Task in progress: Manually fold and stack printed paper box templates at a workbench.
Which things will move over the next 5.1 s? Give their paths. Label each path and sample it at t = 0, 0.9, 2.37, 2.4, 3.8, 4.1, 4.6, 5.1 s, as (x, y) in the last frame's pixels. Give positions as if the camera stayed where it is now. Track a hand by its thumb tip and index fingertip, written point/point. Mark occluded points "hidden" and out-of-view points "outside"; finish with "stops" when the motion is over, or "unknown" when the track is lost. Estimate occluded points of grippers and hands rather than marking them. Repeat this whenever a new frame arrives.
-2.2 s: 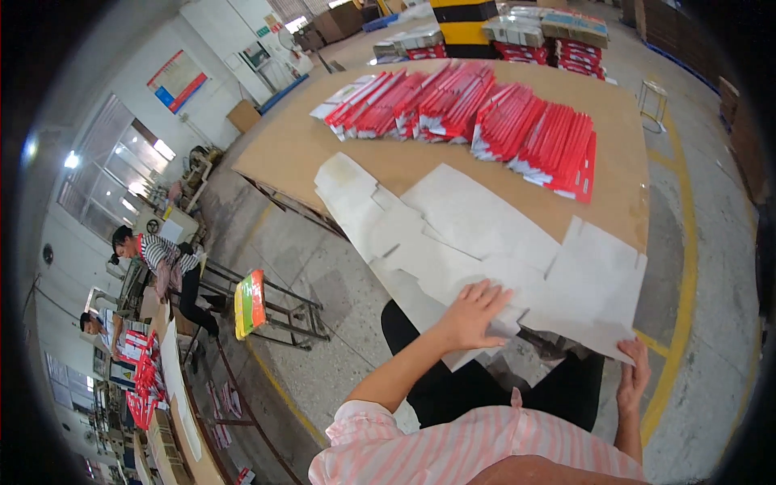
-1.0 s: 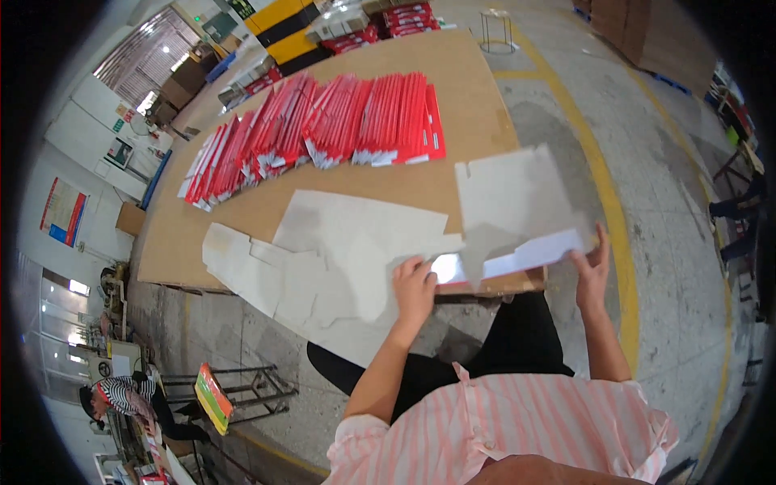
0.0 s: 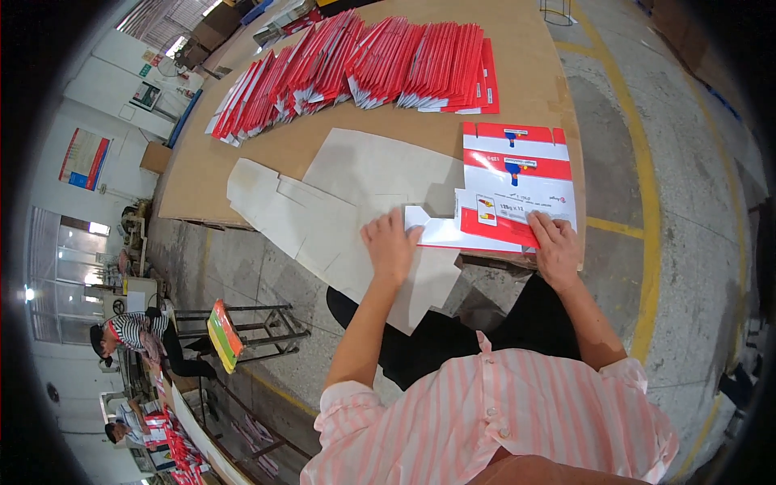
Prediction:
red and white paper box template: (509, 196) (521, 198) (561, 214) (563, 211) (492, 73) stops
red and white paper box template: (352, 212) (352, 212) (352, 212) (352, 212) (352, 212) (366, 210) (478, 226) (515, 210)
left hand: (418, 229)/(402, 211) (386, 232)/(376, 227) (510, 245)/(507, 216) (516, 245)/(512, 215) (431, 321)/(425, 279) (384, 298)/(384, 290) (438, 276)/(439, 258) (460, 229)/(450, 227)
right hand: (544, 241)/(534, 215) (553, 245)/(544, 216) (532, 283)/(520, 275) (536, 280)/(526, 271) (532, 168)/(526, 163) (505, 221)/(503, 204) (550, 260)/(550, 239) (579, 267)/(582, 248)

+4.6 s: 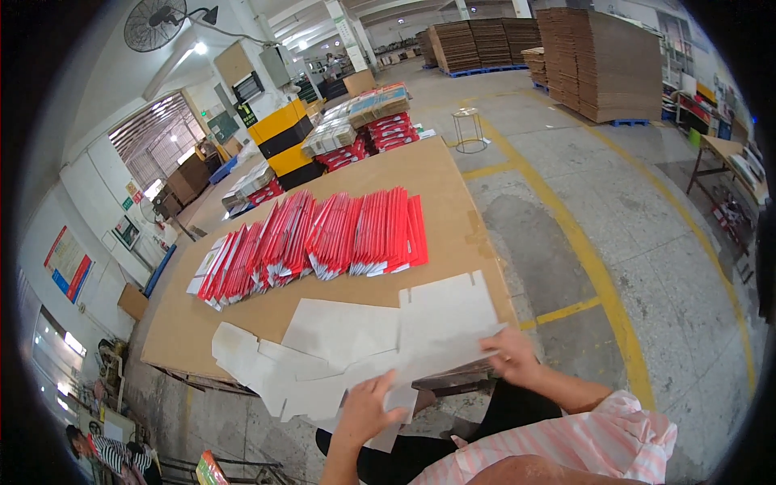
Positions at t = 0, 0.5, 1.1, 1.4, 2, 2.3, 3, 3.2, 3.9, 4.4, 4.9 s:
red and white paper box template: (406, 346) (450, 333) (462, 318) (490, 300) (432, 321) (431, 331) (452, 327) (454, 322) (454, 321) (465, 323) (487, 273)
left hand: (403, 400)/(399, 386) (418, 365)/(410, 366) (412, 367)/(409, 351) (460, 361)/(462, 343) (435, 352)/(428, 335) (375, 384)/(360, 378) (360, 380)/(351, 372) (371, 386)/(363, 392) (429, 379)/(422, 361) (430, 353)/(430, 339) (415, 355)/(404, 336)
right hand: (492, 359)/(482, 343) (527, 355)/(523, 339) (525, 332)/(540, 302) (513, 315)/(528, 289) (482, 342)/(469, 327) (478, 350)/(465, 334) (504, 344)/(486, 328) (505, 344)/(487, 328) (488, 364)/(484, 340) (482, 395)/(479, 377) (543, 326)/(535, 315)

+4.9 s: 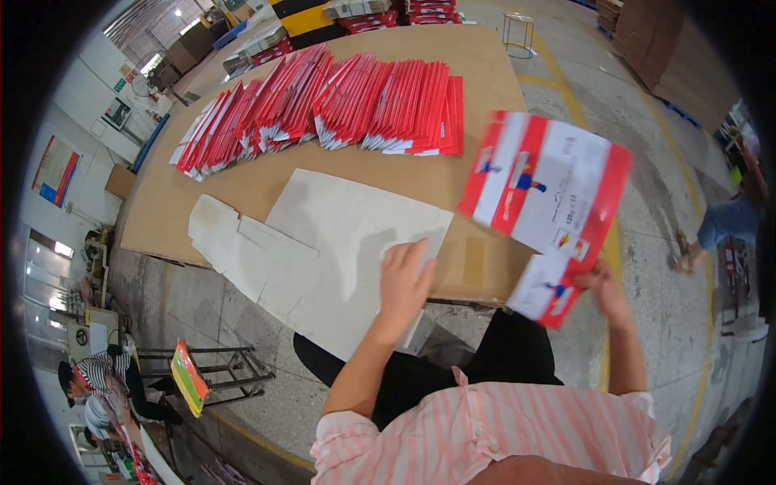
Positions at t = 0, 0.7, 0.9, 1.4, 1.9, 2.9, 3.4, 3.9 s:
red and white paper box template: (548, 200) (456, 120) (465, 117) stops
red and white paper box template: (330, 255) (330, 255) (330, 255) (331, 264) (435, 256) (476, 220) (514, 222) (465, 225)
left hand: (433, 266)/(425, 240) (405, 290)/(395, 268) (410, 333)/(393, 299) (358, 326)/(358, 317) (411, 326)/(406, 289) (451, 283)/(457, 267) (473, 294)/(483, 275) (463, 296)/(457, 279)
right hand: (576, 280)/(571, 263) (461, 130)/(466, 125) (490, 152)/(492, 146) (474, 294)/(469, 272) (542, 300)/(542, 291) (516, 272)/(525, 239) (524, 262)/(570, 232) (500, 282)/(499, 255)

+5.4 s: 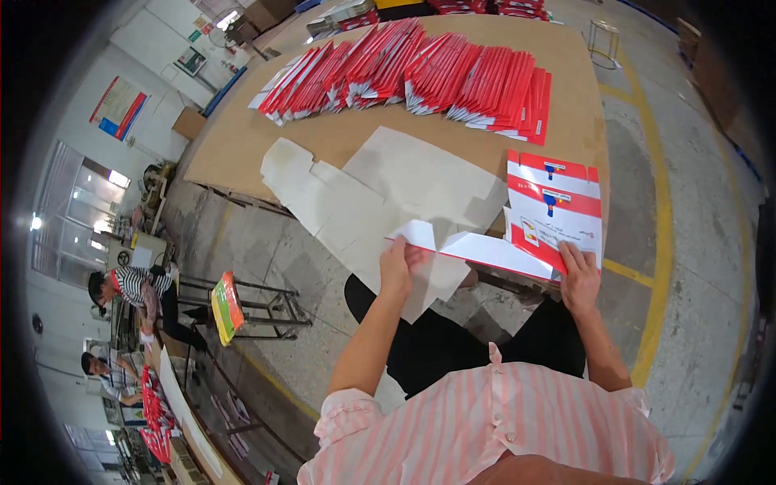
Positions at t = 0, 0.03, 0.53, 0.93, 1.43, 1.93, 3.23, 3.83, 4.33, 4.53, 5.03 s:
red and white paper box template: (542, 222) (542, 223) (539, 222) (544, 224) (607, 214) (577, 130) (544, 108) stops
red and white paper box template: (394, 200) (394, 200) (394, 200) (394, 200) (394, 200) (394, 200) (481, 227) (533, 229) (546, 228) (577, 227) (532, 214)
left hand: (406, 238)/(414, 244) (402, 233)/(416, 238) (484, 269)/(480, 248) (490, 243)/(497, 223) (515, 249)/(515, 220) (453, 249)/(455, 230) (470, 300)/(474, 267) (495, 261)/(492, 252) (490, 245)/(497, 224) (502, 257)/(509, 244) (502, 309)/(514, 285)
right hand: (567, 271)/(563, 243) (568, 272)/(564, 243) (541, 283)/(549, 254) (543, 281)/(549, 259) (592, 293)/(590, 280) (618, 158)/(616, 145) (547, 291)/(544, 271) (592, 298)/(599, 274) (603, 277)/(627, 253) (626, 268)/(645, 256) (552, 267)/(550, 241)

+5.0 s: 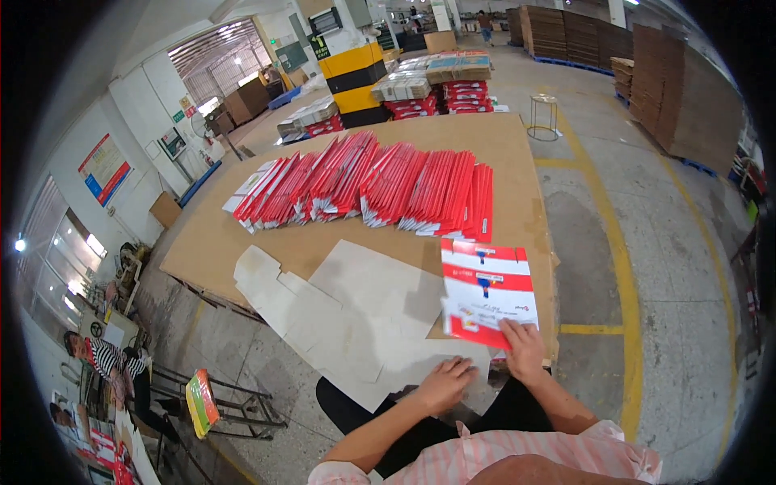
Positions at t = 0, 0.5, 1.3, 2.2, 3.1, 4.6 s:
red and white paper box template: (483, 306) (478, 315) (479, 312) (480, 314) (537, 311) (491, 207)
red and white paper box template: (358, 309) (358, 309) (358, 309) (358, 309) (358, 309) (325, 333)
left hand: (466, 393)/(474, 371) (412, 345)/(396, 327) (368, 339)/(360, 327) (431, 362)/(429, 342) (468, 349)/(465, 324) (395, 379)/(394, 371)
right hand: (507, 348)/(500, 326) (505, 349)/(498, 329) (512, 347)/(504, 326) (490, 363)/(496, 335) (534, 367)/(531, 357) (458, 362)/(451, 351)

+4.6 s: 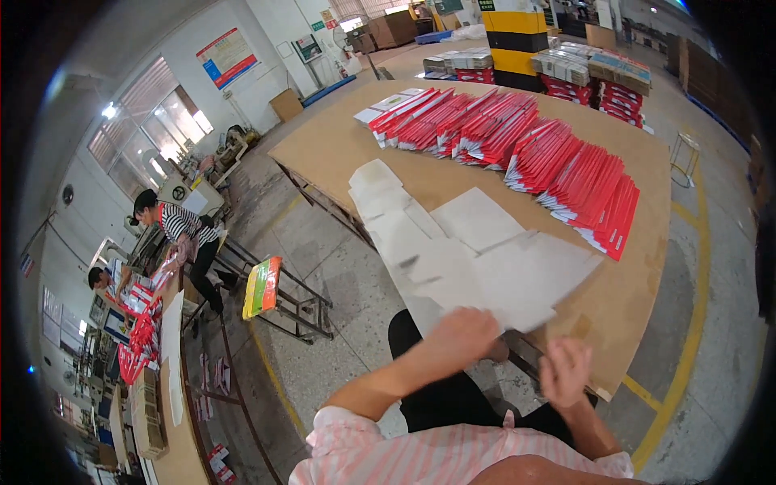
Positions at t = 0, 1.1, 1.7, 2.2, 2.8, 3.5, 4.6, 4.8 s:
red and white paper box template: (485, 276) (578, 320) (628, 342) (583, 310) (579, 313) (578, 315) stops
left hand: (483, 346)/(486, 337) (553, 348)/(556, 334) (561, 355)/(573, 341) (535, 364)/(548, 346) (490, 314)/(482, 308) (466, 291)/(460, 281) (524, 329)/(533, 312) (532, 315)/(541, 303)
right hand: (545, 357)/(547, 342) (609, 377)/(627, 353) (627, 362)/(649, 355) (583, 359)/(592, 336) (576, 363)/(584, 337) (576, 366)/(582, 341) (562, 364)/(575, 344) (552, 381)/(561, 363)

